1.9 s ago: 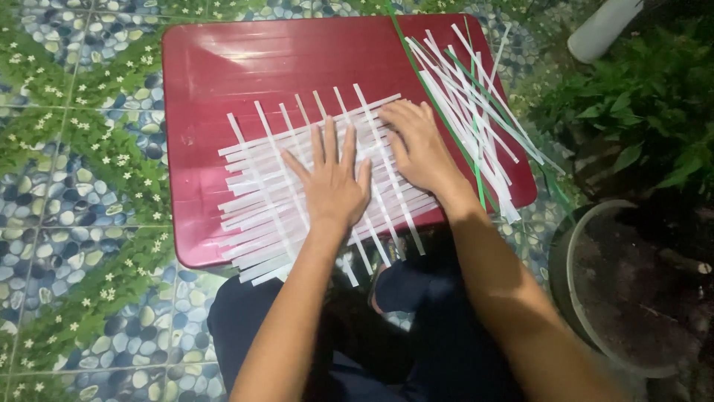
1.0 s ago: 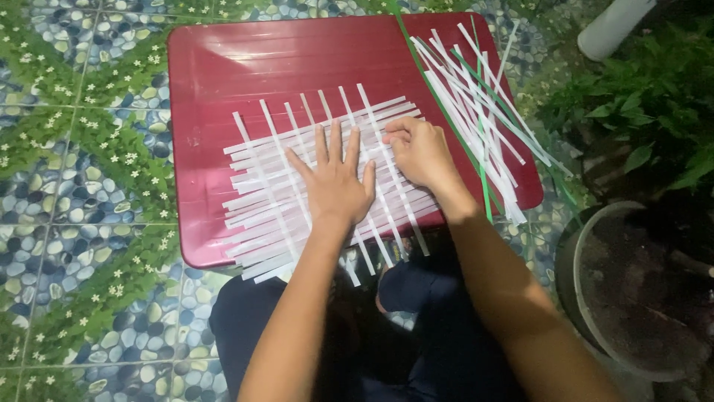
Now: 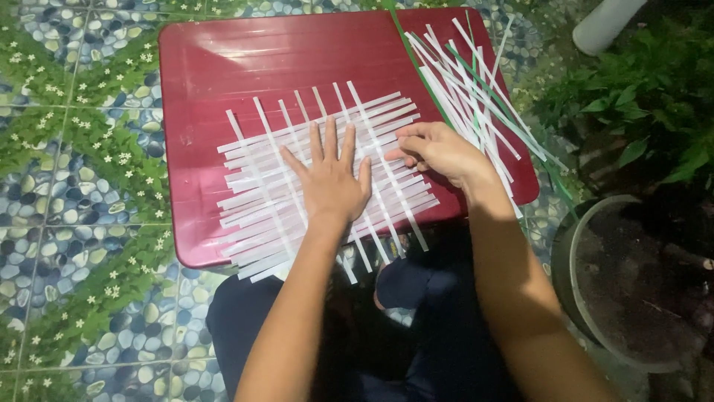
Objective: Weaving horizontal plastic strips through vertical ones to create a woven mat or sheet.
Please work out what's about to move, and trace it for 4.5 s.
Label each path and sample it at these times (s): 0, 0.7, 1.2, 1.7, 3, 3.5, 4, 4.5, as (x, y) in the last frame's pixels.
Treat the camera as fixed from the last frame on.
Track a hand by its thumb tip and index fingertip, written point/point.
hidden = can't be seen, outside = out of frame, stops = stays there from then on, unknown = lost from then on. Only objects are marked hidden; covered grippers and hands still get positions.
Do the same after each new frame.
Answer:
left hand: (368, 160)/(352, 127) (369, 160)/(353, 127) (369, 159)/(353, 127) (368, 160)/(352, 127) (367, 160)/(353, 127) (330, 153)/(305, 122) (324, 162)/(292, 133) (322, 164)/(292, 134)
right hand: (402, 142)/(396, 134) (405, 140)/(401, 125) (365, 124)/(366, 107) (381, 119)/(375, 97) (368, 150)/(373, 116) (385, 136)/(394, 95) (391, 136)/(404, 98) (391, 140)/(404, 102)

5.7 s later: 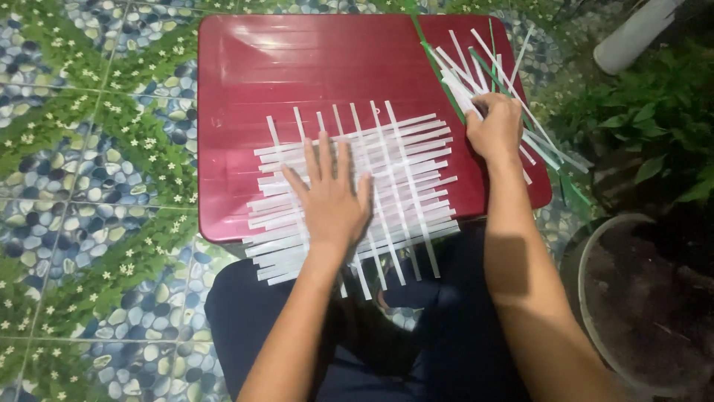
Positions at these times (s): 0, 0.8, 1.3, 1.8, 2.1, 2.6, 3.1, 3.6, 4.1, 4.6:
white plastic strip: (498, 121) (472, 110) (498, 122) (476, 115) (472, 114) (459, 108) (447, 109) (444, 107) (441, 107) (451, 99)
left hand: (370, 175)/(343, 142) (387, 167)/(362, 129) (377, 163)/(362, 133) stops
right hand: (469, 116)/(473, 104) (450, 92)/(443, 75) (434, 109)/(431, 115) (419, 115)/(411, 113) (415, 111)/(407, 108) (403, 114)/(396, 109) (397, 101)/(391, 104) (397, 105)/(395, 97) (395, 108)/(390, 104) (397, 106)/(389, 102)

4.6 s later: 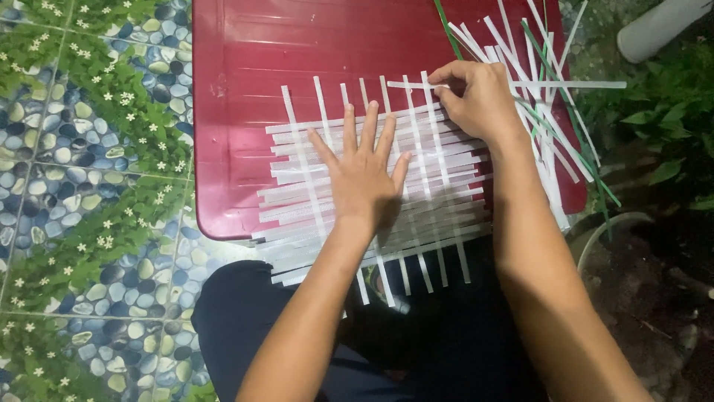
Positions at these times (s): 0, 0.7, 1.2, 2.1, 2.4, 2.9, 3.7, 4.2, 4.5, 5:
white plastic strip: (508, 85) (475, 92) (468, 97) (466, 95) (462, 91) (456, 109) (450, 108) (454, 108) (452, 108) (447, 106)
left hand: (413, 154)/(393, 110) (413, 155)/(394, 110) (413, 154)/(394, 110) (412, 153)/(394, 110) (412, 153)/(392, 109) (412, 154)/(393, 110) (387, 148)/(348, 108) (378, 153)/(345, 120) stops
right hand: (440, 86)/(430, 81) (435, 87)/(433, 71) (430, 89)/(438, 75) (403, 86)/(402, 87) (397, 88)/(394, 90) (394, 89)/(402, 77) (391, 98)/(391, 92) (395, 96)/(388, 92) (384, 98)/(376, 93) (366, 91)/(363, 93)

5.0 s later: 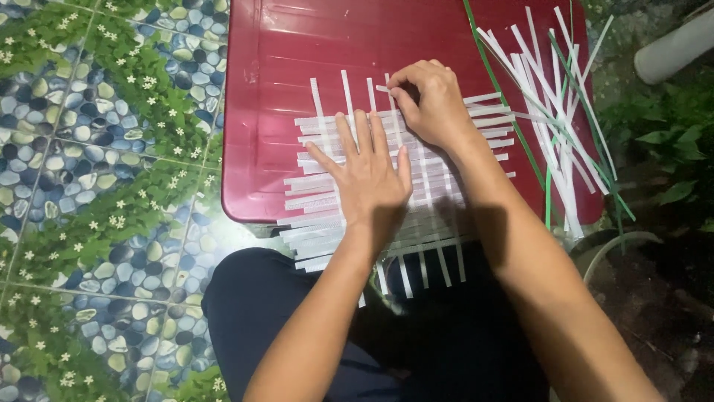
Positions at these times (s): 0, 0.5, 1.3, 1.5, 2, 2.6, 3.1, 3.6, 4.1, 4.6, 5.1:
white plastic strip: (473, 107) (465, 103) (463, 103) (465, 103) (454, 99) (451, 98) (446, 95) stops
left hand: (405, 148)/(372, 110) (404, 147)/(372, 112) (404, 147)/(373, 111) (405, 147)/(375, 112) (404, 146)/(373, 112) (402, 143)/(348, 108) stops
right hand: (395, 88)/(391, 89) (376, 88)/(368, 78) (390, 88)/(376, 69) (384, 88)/(374, 75) (381, 96)/(377, 70) (385, 96)/(383, 78) (377, 98)/(366, 100) (366, 101)/(368, 103) (356, 91)/(364, 95) (424, 95)/(422, 92) (427, 93)/(426, 94)

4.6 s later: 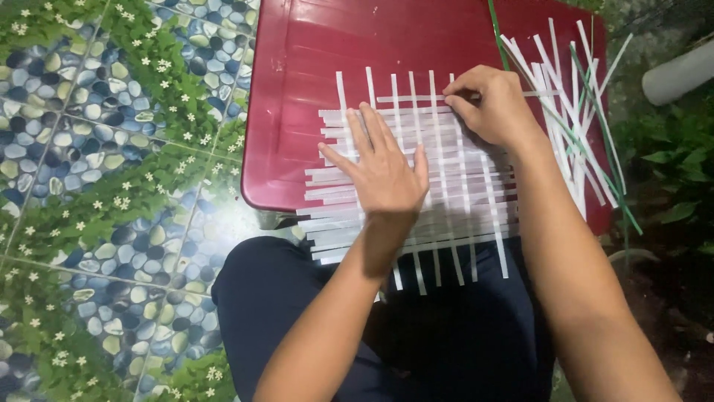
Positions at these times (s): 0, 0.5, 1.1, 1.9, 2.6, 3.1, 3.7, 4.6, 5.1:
white plastic strip: (467, 96) (468, 96) (462, 101) (465, 103) (464, 103) (461, 104) (464, 105) (462, 105) (448, 103)
right hand: (448, 98)/(445, 94) (450, 96)/(449, 97) (441, 99)/(443, 100) (385, 84)/(391, 85) (386, 84)/(388, 85) (400, 81)/(401, 66) (421, 91)/(415, 94) (418, 98)/(419, 80) (408, 95)/(411, 82)

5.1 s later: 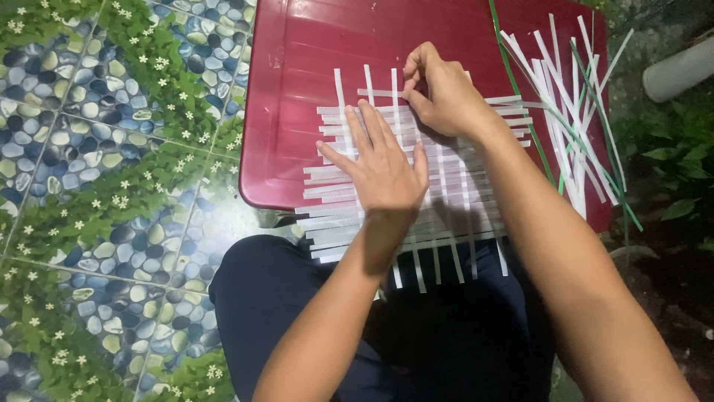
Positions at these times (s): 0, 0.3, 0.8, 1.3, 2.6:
white plastic strip: (448, 98) (442, 99) (440, 98) (432, 93) (430, 93)
right hand: (408, 90)/(411, 77) (398, 91)/(401, 79) (365, 91)/(366, 93) (344, 88)/(343, 95) (511, 90)/(506, 75)

